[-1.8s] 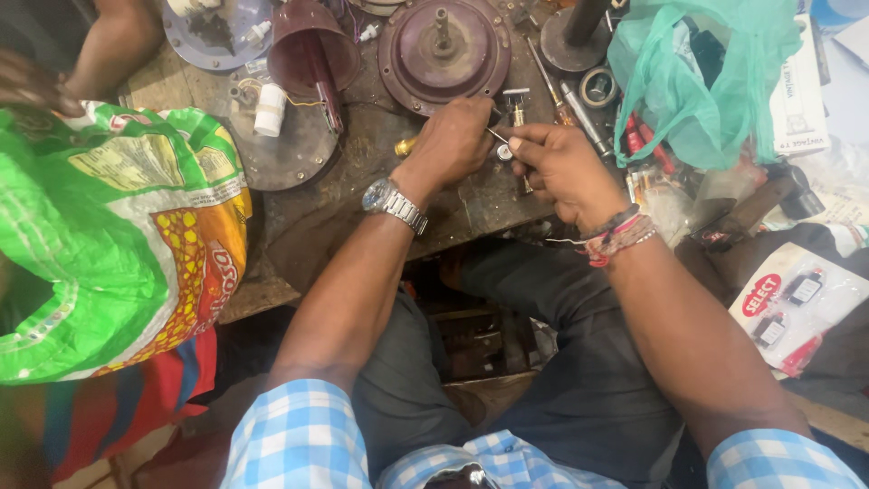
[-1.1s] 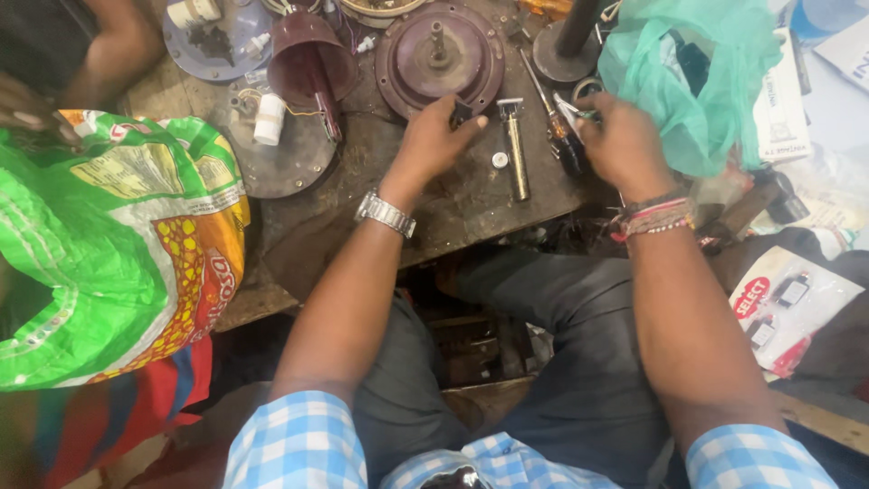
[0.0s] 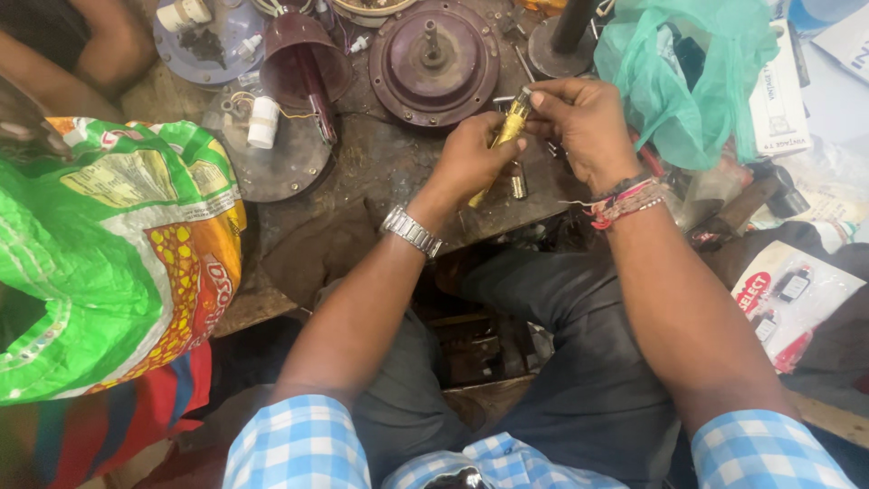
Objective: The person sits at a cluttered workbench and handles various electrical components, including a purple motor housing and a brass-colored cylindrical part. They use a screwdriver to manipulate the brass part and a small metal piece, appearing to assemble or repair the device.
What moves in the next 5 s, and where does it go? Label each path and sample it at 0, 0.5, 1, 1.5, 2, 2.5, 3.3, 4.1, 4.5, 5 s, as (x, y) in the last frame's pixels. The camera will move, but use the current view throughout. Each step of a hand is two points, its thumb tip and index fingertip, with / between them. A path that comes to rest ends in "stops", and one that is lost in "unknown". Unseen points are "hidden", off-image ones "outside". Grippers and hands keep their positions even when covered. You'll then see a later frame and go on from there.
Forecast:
gold hair trimmer: (501, 144) (505, 153) (486, 121) (490, 123) (487, 111) (487, 112) (498, 135) (509, 134) (516, 133) (524, 126)
left hand: (524, 143)/(514, 118) (526, 152)/(526, 138) (500, 112)/(499, 102) (499, 105)/(493, 97) (495, 100)/(488, 81) (498, 100)/(489, 80) (507, 126)/(506, 110) (518, 132)/(503, 105) (517, 145)/(499, 100) (510, 183)/(529, 120)
right hand: (535, 97)/(528, 91) (535, 104)/(533, 97) (515, 164)/(524, 135) (494, 184)/(479, 155) (484, 180)/(474, 153) (483, 177)/(474, 153) (536, 112)/(538, 93) (523, 113)/(512, 119) (525, 108)/(521, 123) (536, 94)/(527, 105)

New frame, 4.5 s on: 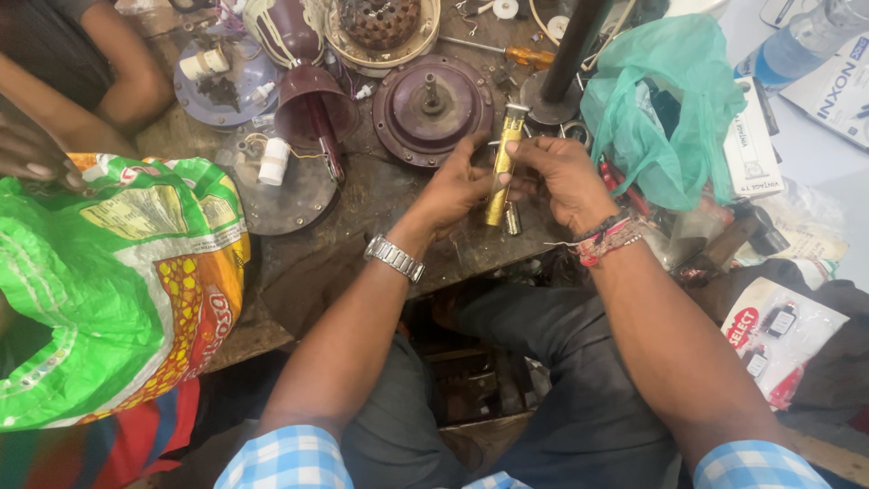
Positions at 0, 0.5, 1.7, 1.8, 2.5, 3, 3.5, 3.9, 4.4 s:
gold hair trimmer: (505, 166) (513, 159) (514, 153) (514, 150) (514, 150) (488, 181) (484, 190) stops
left hand: (506, 177)/(489, 135) (499, 213)/(517, 154) (504, 205)/(523, 179) (502, 204)/(522, 179) (506, 222)/(525, 180) (475, 138)/(474, 125) (474, 132)/(486, 126) (477, 134)/(485, 129) (468, 139)/(490, 126)
right hand: (513, 143)/(510, 156) (524, 130)/(515, 140) (524, 132)/(515, 139) (524, 131)/(514, 139) (523, 130)/(514, 137) (491, 160)/(490, 157) (485, 172)/(486, 164) stops

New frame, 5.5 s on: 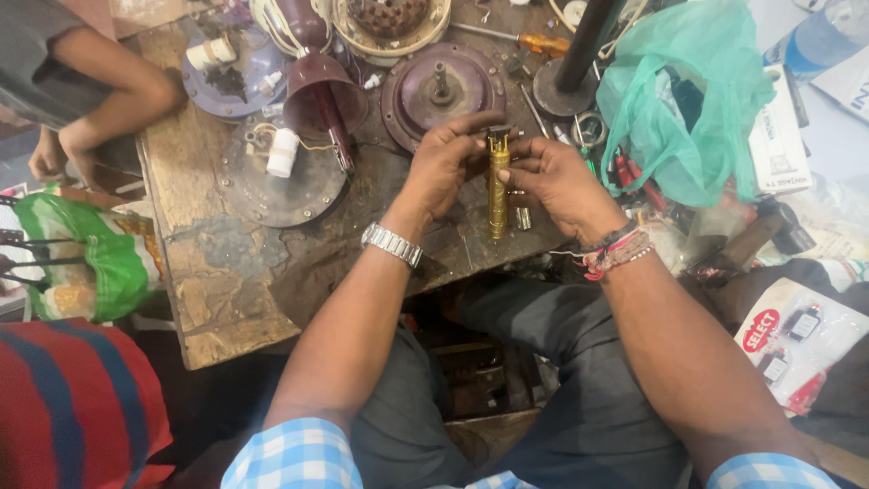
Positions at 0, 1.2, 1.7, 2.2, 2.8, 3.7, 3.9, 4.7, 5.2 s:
gold hair trimmer: (498, 181) (502, 172) (483, 165) (478, 136) (487, 144) (489, 146) stops
green-handled screwdriver: hidden hidden hidden (582, 145) (592, 112) (545, 130) stops
left hand: (478, 143)/(501, 117) (500, 153)/(507, 130) (491, 140)/(497, 129) (492, 144)/(485, 138) (503, 157)/(492, 132) (504, 156)/(498, 138) stops
right hand: (502, 172)/(500, 156) (506, 166)/(511, 147) (551, 140)/(554, 121) (580, 165)/(594, 148) (593, 106)/(611, 83) (543, 130)/(555, 87) (547, 131)/(558, 87) (545, 132)/(550, 94) (542, 126)/(553, 93)

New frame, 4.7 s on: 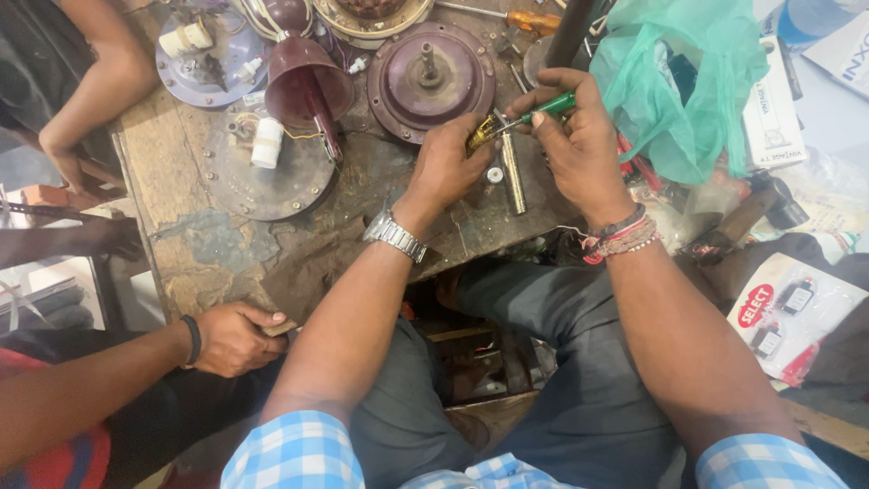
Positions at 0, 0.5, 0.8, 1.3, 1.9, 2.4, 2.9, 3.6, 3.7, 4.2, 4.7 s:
gold hair trimmer: (481, 134) (484, 138) (485, 134) (481, 136) (482, 139) (483, 142) (484, 143) (469, 151) (467, 153) (471, 141) (487, 149)
green-handled screwdriver: (538, 113) (538, 113) (543, 106) (535, 113) (533, 116) (531, 115) (534, 115) (613, 83) (588, 97) (504, 165) (504, 165)
left hand: (496, 144)/(490, 124) (498, 148)/(492, 122) (499, 148)/(493, 124) (498, 150)/(492, 127) (500, 153)/(496, 131) (499, 154)/(494, 131) (500, 155)/(492, 135) (492, 135)/(486, 135) (487, 137)/(490, 129) (485, 127)/(483, 103) (501, 136)/(507, 126)
right hand: (537, 117)/(541, 77) (534, 110)/(544, 76) (533, 106)/(547, 76) (531, 117)/(538, 81) (532, 116)/(538, 87) (530, 115)/(536, 86) (527, 111)/(539, 82) (596, 88)/(612, 80) (569, 106)/(581, 95) (526, 168)/(532, 143) (514, 107)/(514, 89)

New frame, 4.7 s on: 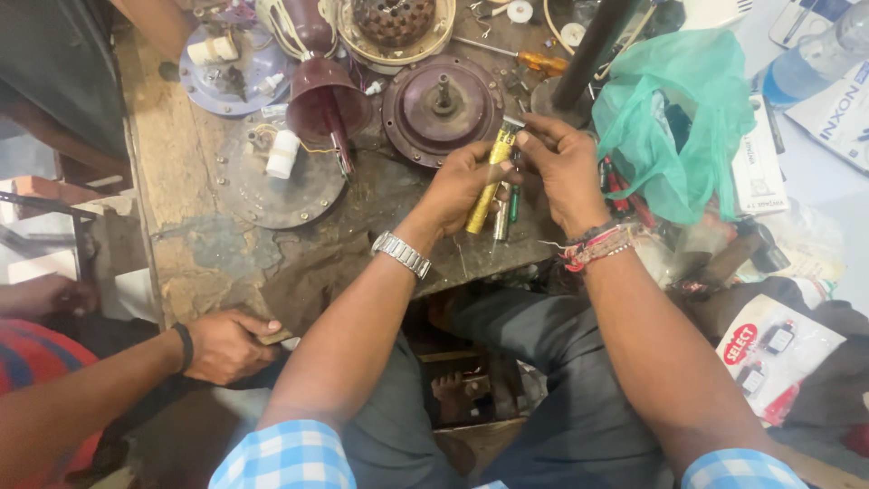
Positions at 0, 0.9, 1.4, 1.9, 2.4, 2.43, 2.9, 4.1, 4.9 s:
gold hair trimmer: (493, 177) (498, 183) (497, 184) (447, 153) (462, 188) (463, 188) (477, 194) (476, 174) (479, 183)
silver-bronze hair trimmer: (502, 206) (502, 206) (502, 206) (502, 206) (502, 206) (502, 206) (504, 193) (523, 204) (523, 204)
left hand: (507, 166)/(512, 156) (519, 180)/(521, 155) (516, 181)/(520, 157) (465, 147)/(462, 119) (475, 182)/(471, 162) (477, 185)/(472, 163) (492, 188)/(489, 175) (490, 164)/(489, 149) (492, 168)/(493, 147)
right hand: (521, 139)/(521, 122) (526, 136)/(522, 135) (529, 135)/(523, 134) (549, 148)/(577, 94) (519, 212)/(529, 196) (520, 210)/(528, 194) (518, 197)/(522, 183) (510, 176)/(525, 113) (519, 152)/(520, 132)

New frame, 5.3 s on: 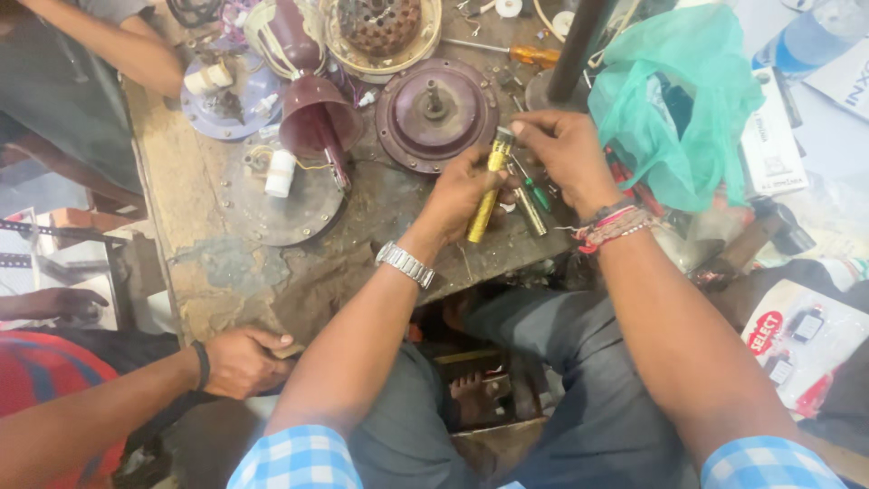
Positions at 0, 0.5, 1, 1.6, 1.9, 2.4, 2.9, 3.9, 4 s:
left hand: (503, 173)/(505, 152) (513, 179)/(513, 155) (511, 178)/(512, 155) (515, 180)/(507, 153) (512, 179)/(504, 151) (510, 183)/(501, 149) (511, 183)/(500, 148) (501, 168)/(490, 141) (502, 168)/(491, 143)

